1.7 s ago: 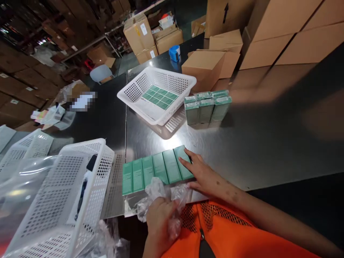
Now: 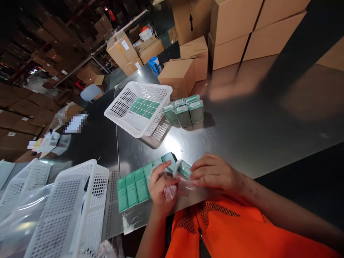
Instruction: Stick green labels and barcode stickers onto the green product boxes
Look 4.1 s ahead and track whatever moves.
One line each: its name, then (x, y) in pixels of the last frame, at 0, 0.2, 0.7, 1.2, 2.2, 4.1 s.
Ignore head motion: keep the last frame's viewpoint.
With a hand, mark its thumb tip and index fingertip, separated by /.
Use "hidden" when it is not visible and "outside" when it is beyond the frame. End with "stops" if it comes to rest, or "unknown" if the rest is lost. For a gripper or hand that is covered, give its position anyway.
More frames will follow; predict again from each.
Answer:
crumpled clear plastic wrap: (173, 186) (172, 186) (155, 184) (149, 181) (158, 190) (162, 210)
green product box: (184, 171) (187, 177) (187, 183) (190, 181) (189, 170) (183, 156)
left hand: (178, 178)/(179, 181) (183, 190)/(184, 192) (180, 193)/(179, 194) (181, 190)/(182, 194) (183, 195)/(184, 196) (189, 231)/(182, 229)
right hand: (199, 180)/(196, 184) (196, 177)/(193, 177) (199, 184)/(199, 188) (199, 193)/(201, 181) (202, 186)/(205, 196) (180, 138)/(182, 121)

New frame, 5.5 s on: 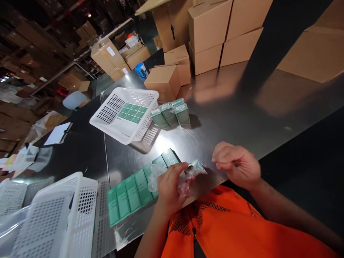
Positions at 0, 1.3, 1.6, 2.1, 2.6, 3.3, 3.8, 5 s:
crumpled clear plastic wrap: (166, 180) (161, 163) (158, 161) (164, 165) (168, 166) (169, 166) (172, 169) (175, 199)
green product box: (195, 171) (199, 158) (199, 157) (201, 156) (202, 160) (199, 159) (194, 159) (205, 135)
left hand: (187, 179)/(189, 165) (196, 173)/(197, 174) (197, 167)/(198, 164) (196, 166)/(196, 168) (196, 170)/(199, 168) (197, 168)/(198, 166) (194, 167)/(192, 165) (183, 210)/(182, 220)
right hand: (221, 165)/(217, 166) (208, 170)/(205, 168) (208, 170)/(210, 164) (211, 161)/(224, 168) (216, 163)/(217, 165) (210, 162)/(206, 150) (208, 162)/(203, 151) (196, 121)/(193, 116)

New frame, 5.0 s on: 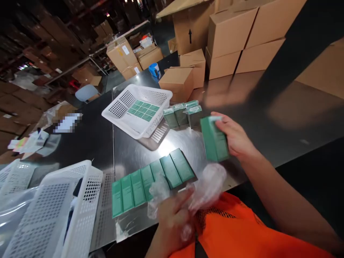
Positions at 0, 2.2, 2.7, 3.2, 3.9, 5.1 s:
crumpled clear plastic wrap: (183, 197) hidden hidden (144, 229) (164, 189) (139, 180)
green product box: (214, 139) (195, 159) stops
green product box: (195, 116) (195, 116) (195, 116) (193, 116) (189, 155) (170, 162)

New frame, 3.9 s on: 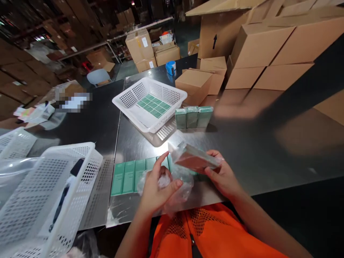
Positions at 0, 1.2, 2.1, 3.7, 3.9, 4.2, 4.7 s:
crumpled clear plastic wrap: (167, 186) (144, 173) (156, 178) (167, 213) (164, 217) (167, 210) (159, 214)
green product box: (195, 159) (177, 161) (182, 162) (217, 162) (215, 161) (221, 160) (221, 160)
green product box: (205, 117) (205, 117) (205, 117) (205, 117) (205, 117) (205, 117) (216, 131)
left hand: (177, 178)/(169, 157) (172, 169)/(169, 173) (176, 172)/(178, 173) (163, 214)/(163, 228) (168, 210)/(166, 216) (168, 222)/(155, 230) (164, 210)/(169, 191)
right hand: (204, 167)/(204, 157) (183, 173)/(188, 169) (187, 168)/(186, 149) (208, 149)/(210, 145) (207, 149)/(208, 146) (209, 131)/(216, 115) (217, 133)/(222, 126)

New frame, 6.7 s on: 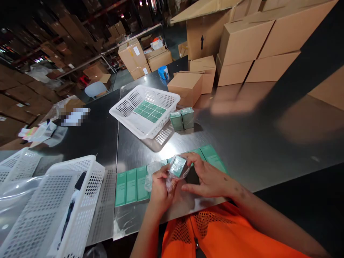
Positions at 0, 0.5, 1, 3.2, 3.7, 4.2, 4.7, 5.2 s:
crumpled clear plastic wrap: (157, 176) (156, 180) (177, 189) (169, 200) (159, 181) (151, 177) (152, 174) (152, 175)
green product box: (178, 167) (184, 169) hidden (231, 153) (227, 155) stops
green product box: (188, 118) (188, 118) (188, 118) (172, 178) (173, 169) (175, 172) (180, 173) (180, 174)
left hand: (173, 176)/(169, 177) (185, 183)/(179, 162) (183, 192)/(184, 198) (171, 181)/(163, 175) (175, 173)/(168, 163) (174, 180)/(172, 168) (178, 181)/(178, 170) (176, 184)/(176, 185)
right hand: (183, 188)/(182, 164) (182, 182)/(180, 157) unknown

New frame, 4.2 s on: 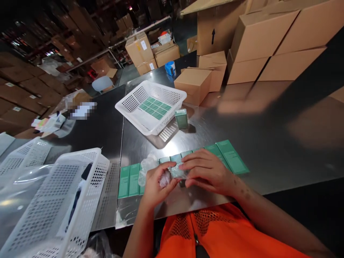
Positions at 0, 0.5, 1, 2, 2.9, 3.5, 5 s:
crumpled clear plastic wrap: (153, 173) (155, 171) (155, 171) (160, 175) (174, 206) (165, 216) (151, 174)
green product box: (178, 171) (183, 171) (183, 172) (197, 161) (246, 155) (248, 153) (248, 153)
green product box: (182, 119) (182, 119) (182, 119) (182, 119) (182, 119) (175, 129) (182, 175)
left hand: (176, 177)/(175, 166) (180, 179)/(181, 168) (178, 182)/(178, 183) (183, 180)/(178, 186) (173, 206)/(169, 206) (171, 204)/(172, 187) (178, 186)/(175, 190)
right hand: (185, 184)/(187, 180) (189, 174)/(193, 172) (188, 180)/(198, 182) (200, 157)/(196, 155) (234, 133)/(237, 124) (179, 130)/(181, 122) (189, 186)/(191, 182)

